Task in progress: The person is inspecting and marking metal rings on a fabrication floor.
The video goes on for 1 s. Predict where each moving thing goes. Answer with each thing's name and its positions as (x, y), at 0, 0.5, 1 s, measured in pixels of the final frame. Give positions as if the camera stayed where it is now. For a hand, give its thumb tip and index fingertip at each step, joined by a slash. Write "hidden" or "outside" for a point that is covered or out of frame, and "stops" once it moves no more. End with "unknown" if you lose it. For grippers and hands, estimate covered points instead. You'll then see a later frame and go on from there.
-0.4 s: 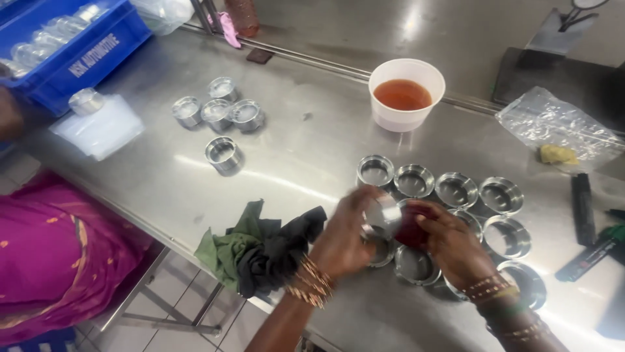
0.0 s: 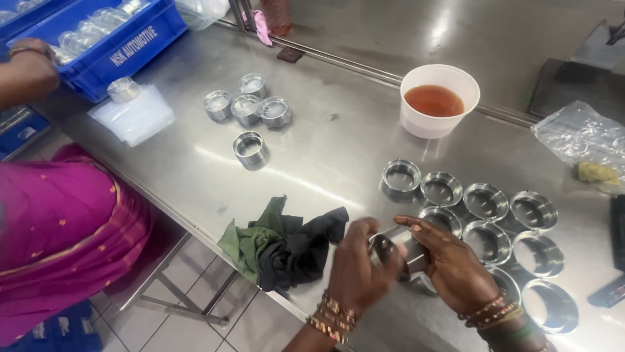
shiny metal ring: (398, 250) (344, 189) (293, 144)
maroon scouring pad: (459, 234) (482, 236) (475, 239)
left hand: (406, 250)/(380, 234) (361, 199)/(341, 169) (383, 284)/(390, 241)
right hand: (419, 238)/(399, 221) (499, 223)/(487, 209) (493, 238)/(481, 220)

